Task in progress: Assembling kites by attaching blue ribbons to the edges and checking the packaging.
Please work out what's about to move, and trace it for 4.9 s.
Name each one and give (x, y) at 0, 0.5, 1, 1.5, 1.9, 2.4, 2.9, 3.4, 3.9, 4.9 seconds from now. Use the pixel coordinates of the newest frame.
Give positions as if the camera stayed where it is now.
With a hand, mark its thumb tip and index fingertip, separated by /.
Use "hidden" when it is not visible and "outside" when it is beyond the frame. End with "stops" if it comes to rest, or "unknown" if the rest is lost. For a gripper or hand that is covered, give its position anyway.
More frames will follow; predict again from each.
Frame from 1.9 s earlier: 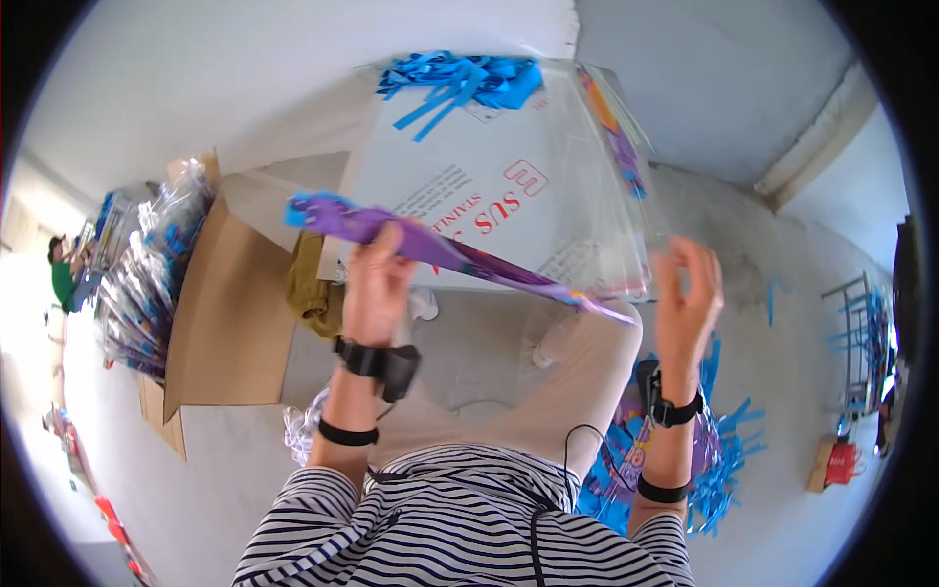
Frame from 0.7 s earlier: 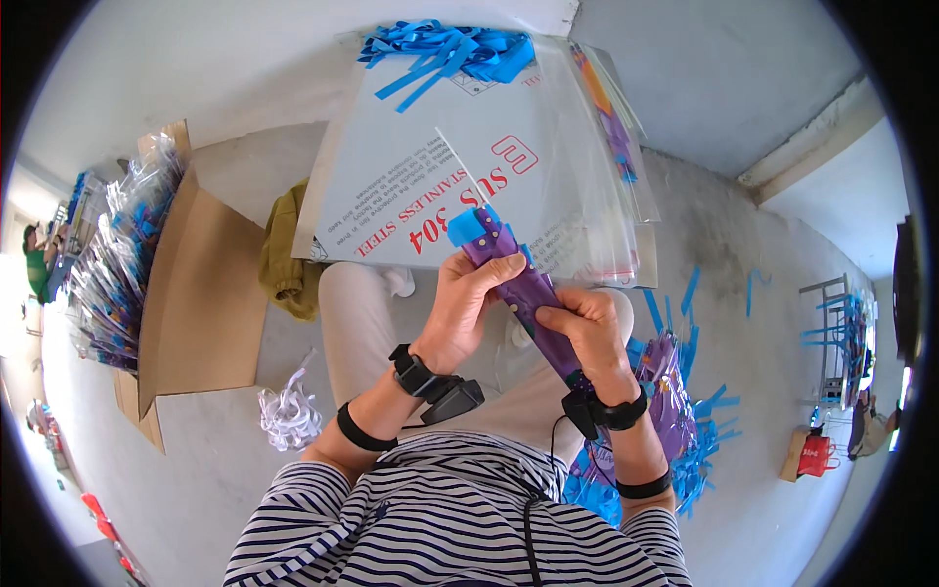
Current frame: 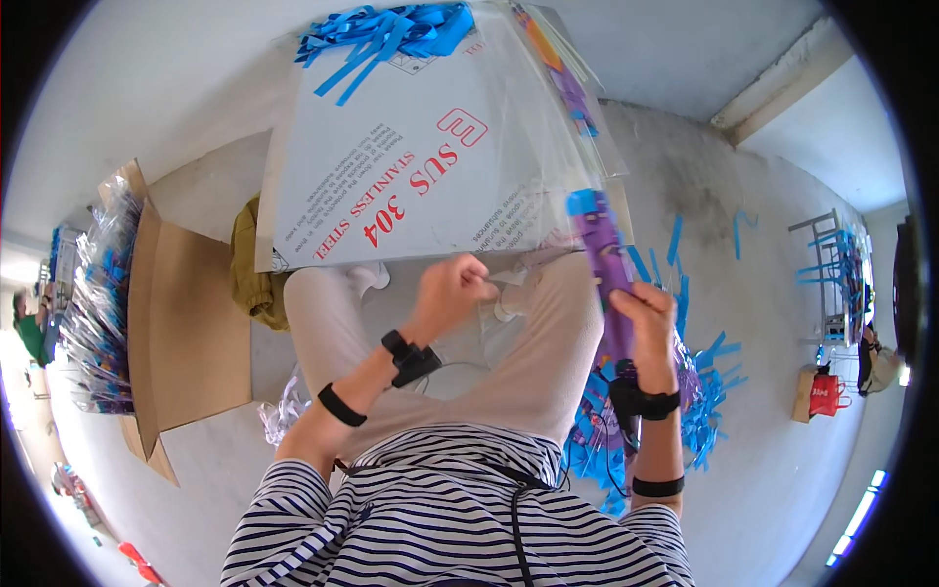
folded purple kite with blue ribbons: (616, 301) (609, 300) (608, 296) (619, 268) (563, 315) (632, 350) (512, 183) (480, 203) (497, 232) (554, 321)
clear plastic sleeve: (540, 161) (539, 183) (527, 210) (531, 202) (519, 196) (479, 220) (321, 125) (350, 154) (362, 143) (364, 146)
left hand: (491, 284)/(481, 279) (515, 279)/(515, 284) (500, 326)/(494, 333) (508, 236)/(509, 235) (521, 247)/(528, 234) (360, 113)/(366, 115) (234, 69)/(224, 59) (286, 125)/(283, 113) (447, 224)/(438, 210) (438, 223)/(431, 216)
right hand: (617, 296)/(623, 310) (613, 297)/(607, 296) (614, 285)/(603, 278) (624, 270)/(604, 258) (554, 307)/(548, 312) (642, 376)/(643, 370) (514, 178)/(500, 183) (470, 188)/(465, 194) (467, 194)/(464, 199) (542, 307)/(544, 315)

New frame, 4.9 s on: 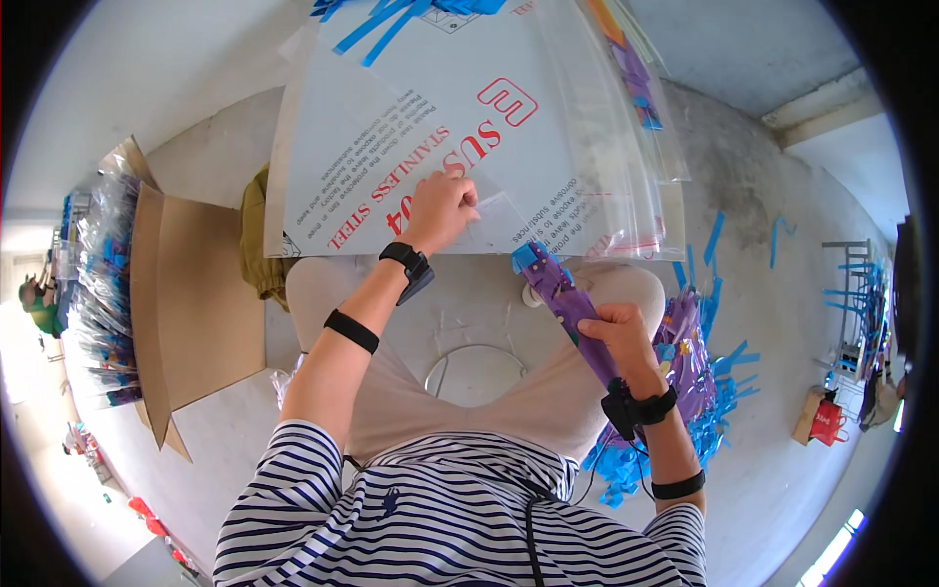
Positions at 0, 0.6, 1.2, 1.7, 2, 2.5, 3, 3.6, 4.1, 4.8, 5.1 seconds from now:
folded purple kite with blue ribbons: (593, 340) (581, 347) (582, 348) (593, 343) (585, 362) (586, 357) (587, 358) (585, 356) (578, 355) (562, 339) (548, 330)
clear plastic sleeve: (393, 117) (385, 103) (382, 108) (393, 118) (401, 132) (399, 132) (398, 130) (397, 127) (395, 128) (405, 142) (404, 142)
left hand: (476, 211)/(469, 203) (457, 173)/(453, 170) (451, 181)/(453, 174) (471, 212)/(462, 198) (485, 240)/(474, 218) (482, 236)/(471, 221) (475, 221)/(468, 215) (472, 220)/(461, 215) (465, 219)/(464, 223) (476, 244)/(485, 241) (475, 247)/(488, 242)
right hand: (583, 324)/(583, 332) (573, 332)/(573, 338) (574, 335)/(576, 345) (590, 335)/(587, 341) (578, 351)/(581, 356) (579, 347)/(587, 350) (580, 346)/(586, 345) (579, 345)/(586, 345) (571, 344)/(578, 346) (555, 324)/(563, 322) (539, 317)/(546, 314)

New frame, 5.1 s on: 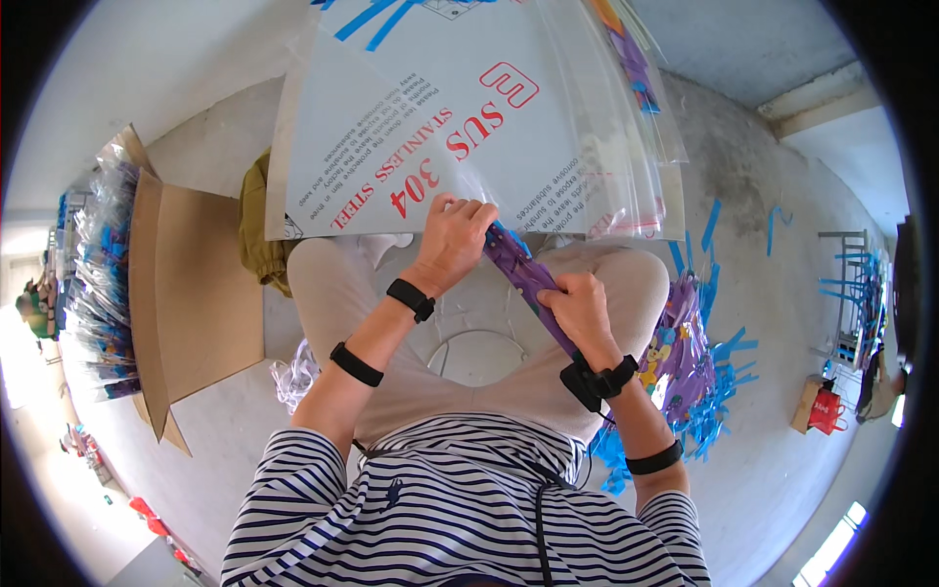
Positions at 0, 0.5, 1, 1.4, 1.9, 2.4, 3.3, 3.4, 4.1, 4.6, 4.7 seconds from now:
folded purple kite with blue ribbons: (552, 308) (543, 307) (534, 304) (522, 306) (524, 300) (515, 301) (502, 275) (503, 273) (465, 250) (453, 234) (436, 229)
clear plastic sleeve: (408, 122) (410, 122) (409, 126) (403, 140) (408, 147) (398, 153) (419, 166) (420, 164) (394, 172) (400, 184) (394, 187)
left hand: (478, 225)/(492, 220) (479, 220)/(489, 216) (473, 244)/(474, 234) (464, 219)/(479, 223) (479, 243)/(495, 250) (465, 232)/(484, 232) (509, 259)/(519, 259) (513, 267)/(523, 267) (467, 224)/(480, 221) (444, 221)/(462, 222) (438, 210)/(453, 210)
right hand: (543, 295)/(550, 293) (533, 290)/(539, 286) (521, 288)/(523, 283) (508, 285)/(508, 287) (514, 277)/(522, 284) (503, 281)/(513, 283) (533, 329)/(530, 337) (529, 322)/(526, 330) (549, 350)/(546, 362) (531, 313)/(530, 330) (531, 320)/(530, 334)

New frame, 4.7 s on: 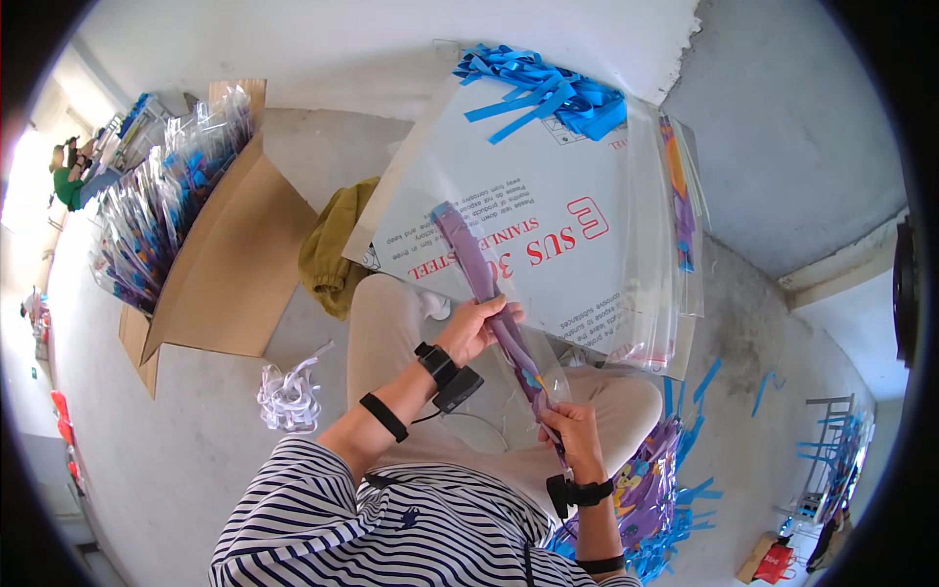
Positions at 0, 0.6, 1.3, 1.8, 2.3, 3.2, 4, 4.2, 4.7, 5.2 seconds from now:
folded purple kite with blue ribbons: (496, 311) (493, 295) (484, 264) (478, 229) (474, 218) stops
clear plastic sleeve: (474, 264) (486, 283) (484, 264) (478, 229) (474, 218) stops
left hand: (503, 297)/(512, 302) (517, 312)/(523, 319) (526, 315)/(533, 320) (522, 300)/(527, 306) (513, 320)/(505, 317) (519, 313)/(528, 293) (534, 329)/(531, 335) (532, 331)/(531, 334) (516, 338)/(508, 336) (539, 315)/(540, 267)
right hand: (545, 409)/(540, 421) (559, 418)/(554, 425) (554, 385)/(550, 389) (533, 337)/(531, 341) (534, 330)/(533, 335) (544, 339)/(544, 343) (541, 347)/(541, 344) (552, 347)/(553, 346) (544, 338)/(546, 341) (541, 339)/(546, 336)

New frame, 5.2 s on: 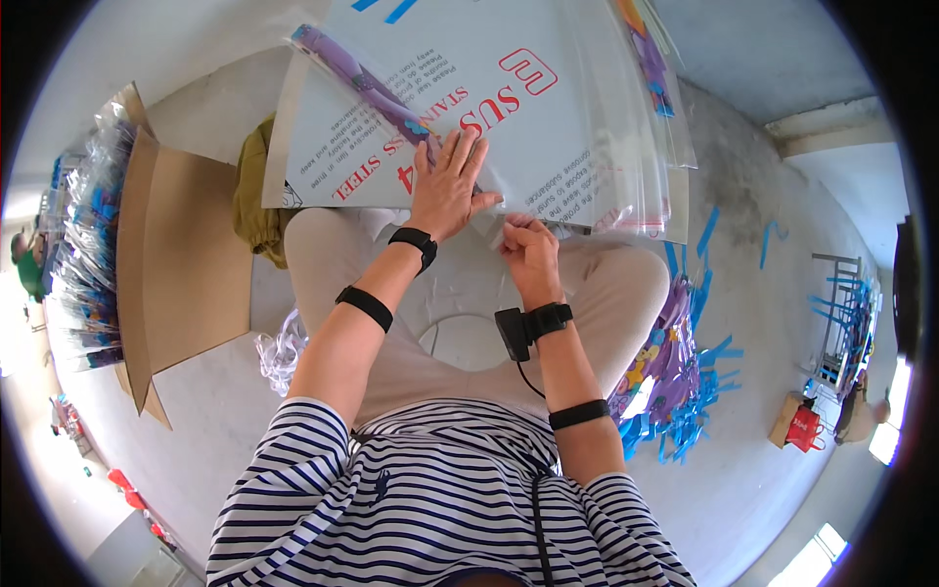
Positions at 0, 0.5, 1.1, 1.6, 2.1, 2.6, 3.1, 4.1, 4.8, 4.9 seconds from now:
left hand: (497, 196)/(481, 141) (498, 195)/(482, 140) (501, 196)/(483, 142) (480, 240)/(472, 234) (484, 231)/(493, 239) (482, 231)/(491, 243) (477, 233)/(482, 241) (492, 233)/(487, 225) (481, 213)/(481, 222) (480, 214)/(480, 223)
right hand: (506, 223)/(511, 218) (517, 215)/(514, 212) (522, 220)/(523, 219) (526, 223)/(522, 220) (514, 241)/(508, 226) (504, 247)/(500, 248) (510, 239)/(505, 233) (502, 241)/(492, 231) (497, 232)/(493, 217) (493, 226)/(491, 217)

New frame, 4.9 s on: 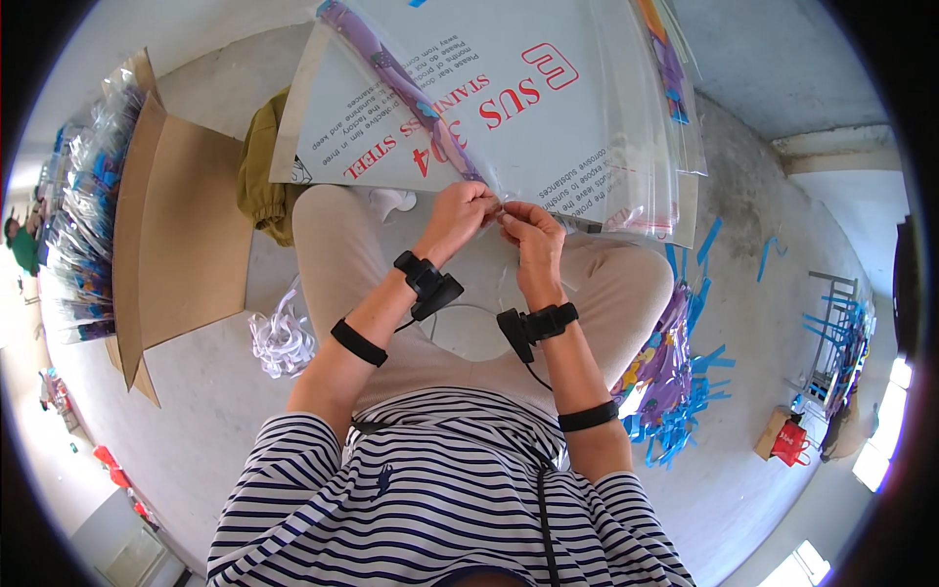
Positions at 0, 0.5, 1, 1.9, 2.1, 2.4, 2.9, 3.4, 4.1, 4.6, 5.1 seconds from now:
left hand: (494, 203)/(493, 212) (495, 198)/(494, 208) (493, 195)/(492, 205) (482, 189)/(479, 203) (484, 189)/(484, 201) (488, 207)/(484, 205) (491, 214)/(484, 206) (486, 220)/(486, 214) (476, 234)/(470, 227) (495, 239)/(478, 228) (495, 234)/(480, 231)
right hand: (506, 216)/(504, 206) (505, 219)/(503, 210) (498, 220)/(496, 207) (503, 196)/(498, 192) (501, 194)/(498, 193) (497, 195)/(500, 193) (502, 198)/(497, 188) (491, 181)/(508, 202) (487, 188)/(490, 192) stops

